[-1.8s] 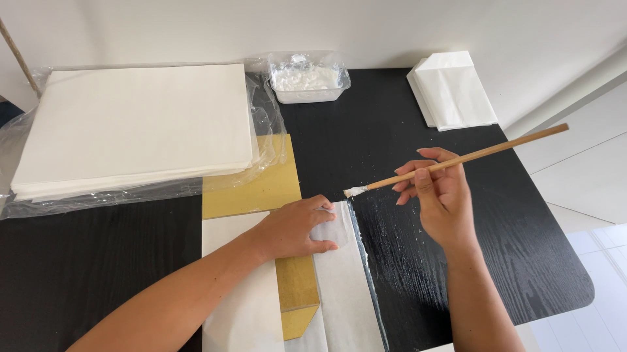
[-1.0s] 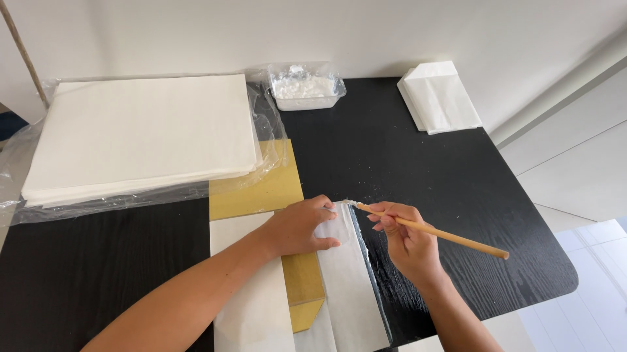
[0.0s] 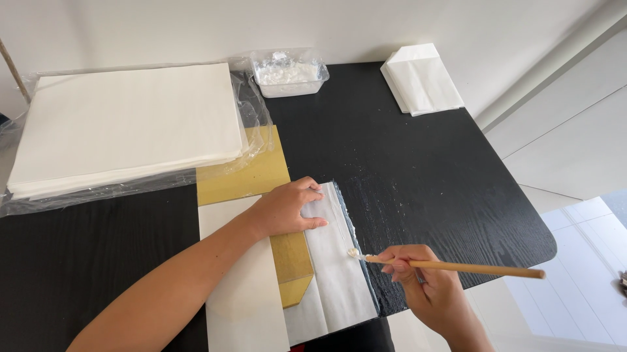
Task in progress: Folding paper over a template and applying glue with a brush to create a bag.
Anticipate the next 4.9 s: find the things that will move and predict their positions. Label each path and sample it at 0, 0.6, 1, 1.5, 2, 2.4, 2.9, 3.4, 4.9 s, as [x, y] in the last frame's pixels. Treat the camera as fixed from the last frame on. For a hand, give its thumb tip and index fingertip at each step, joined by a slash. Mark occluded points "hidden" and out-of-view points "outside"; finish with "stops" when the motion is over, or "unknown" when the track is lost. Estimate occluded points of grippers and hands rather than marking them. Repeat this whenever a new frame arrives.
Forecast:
wooden glue brush: [447, 266] [459, 271] [503, 289] [426, 73] [335, 49] [326, 54] [343, 66] [456, 189] [467, 286]
right hand: [398, 264]/[386, 259] [409, 268]/[397, 265] [435, 274]/[430, 273] [380, 64]/[389, 67] [307, 54]/[311, 54] [299, 59]/[304, 60] [324, 63]/[331, 63] [432, 200]/[437, 181] [413, 287]/[409, 287]

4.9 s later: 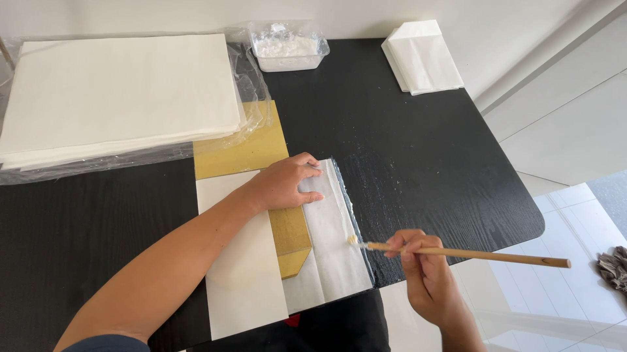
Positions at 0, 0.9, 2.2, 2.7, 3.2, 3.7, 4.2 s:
wooden glue brush: [460, 253] [479, 276] [482, 280] [430, 201] [434, 201] [470, 271] [435, 202]
right hand: [407, 255]/[404, 254] [423, 283]/[417, 283] [428, 290]/[424, 296] [383, 190]/[382, 189] [389, 208]/[386, 206] [423, 277]/[418, 280] [387, 187]/[385, 185]

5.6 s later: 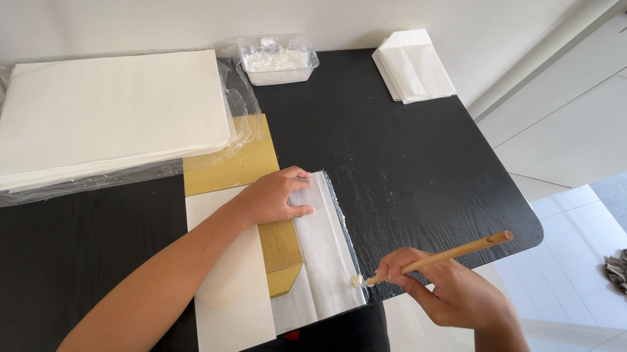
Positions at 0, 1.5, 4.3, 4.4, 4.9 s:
wooden glue brush: [434, 259] [324, 45] [322, 59] stops
white paper sheet for the bag: [264, 262] [264, 262] [308, 254] [309, 253] [310, 246]
left hand: [313, 212]/[311, 185] [326, 198]/[306, 183] [298, 171]/[297, 178] [294, 171]/[295, 178] [292, 166]/[294, 158]
right hand: [400, 278]/[393, 281] [303, 47]/[313, 48] [435, 272]/[407, 304] [434, 256]/[401, 256] [382, 216]/[328, 206]

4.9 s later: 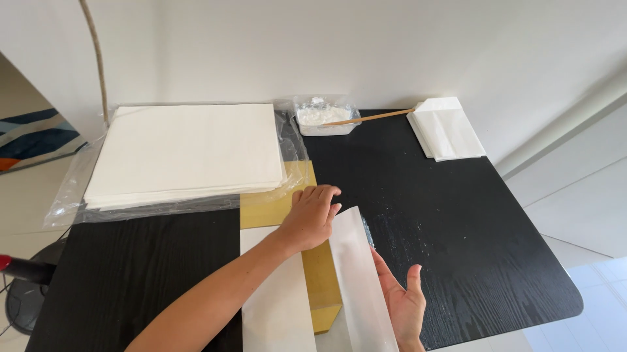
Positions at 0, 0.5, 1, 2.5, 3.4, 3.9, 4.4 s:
white paper sheet for the bag: [336, 284] [305, 292] [305, 293] [291, 295] stops
left hand: [334, 206]/[337, 199] [290, 317]/[276, 250] [301, 313]/[280, 241] [309, 313]/[276, 239] [293, 278]/[296, 251] [295, 325]/[299, 283] outside
right hand: [419, 261]/[366, 246] [410, 255]/[366, 250] [402, 252]/[352, 245] [298, 212]/[287, 219] outside [323, 329]/[307, 304] outside

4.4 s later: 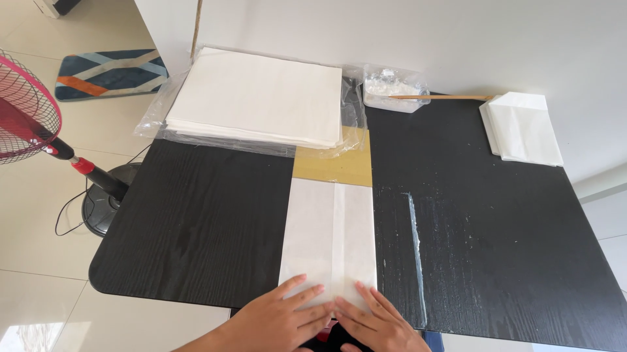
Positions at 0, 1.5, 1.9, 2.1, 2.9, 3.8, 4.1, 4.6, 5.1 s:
left hand: [318, 348]/[332, 319] [305, 278]/[315, 262] [299, 278]/[302, 264] [281, 280]/[293, 270] [297, 290]/[301, 274] [299, 281]/[301, 270] [297, 267]/[302, 256] [302, 264]/[320, 250] [317, 255]/[325, 245]
right hand: [343, 346]/[335, 315] [350, 283]/[350, 266] [360, 291]/[352, 272] [373, 299]/[359, 277] [344, 329]/[343, 283] [339, 308]/[355, 265] [362, 285]/[358, 257] [354, 276]/[348, 246] [350, 272]/[346, 242]

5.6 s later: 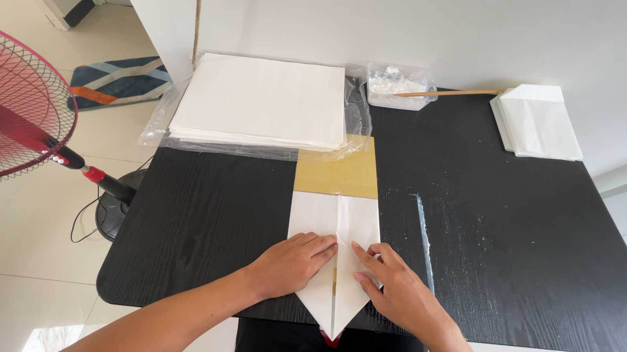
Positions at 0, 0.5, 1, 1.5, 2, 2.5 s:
white paper sheet for the bag: [335, 259] [336, 259] [336, 260] [334, 260] [337, 247] [336, 245]
yellow template board: [336, 176] [336, 176] [336, 176] [335, 175] [337, 166] [336, 158]
left hand: [321, 261]/[335, 248] [326, 276]/[334, 248] [334, 314]/[333, 239] [329, 327]/[334, 233] [335, 316]/[335, 218] [337, 317]/[332, 215]
right hand: [359, 278]/[353, 246] [346, 288]/[346, 249] [335, 288]/[339, 238] [335, 322]/[337, 234] [331, 318]/[341, 226] [334, 335]/[347, 227]

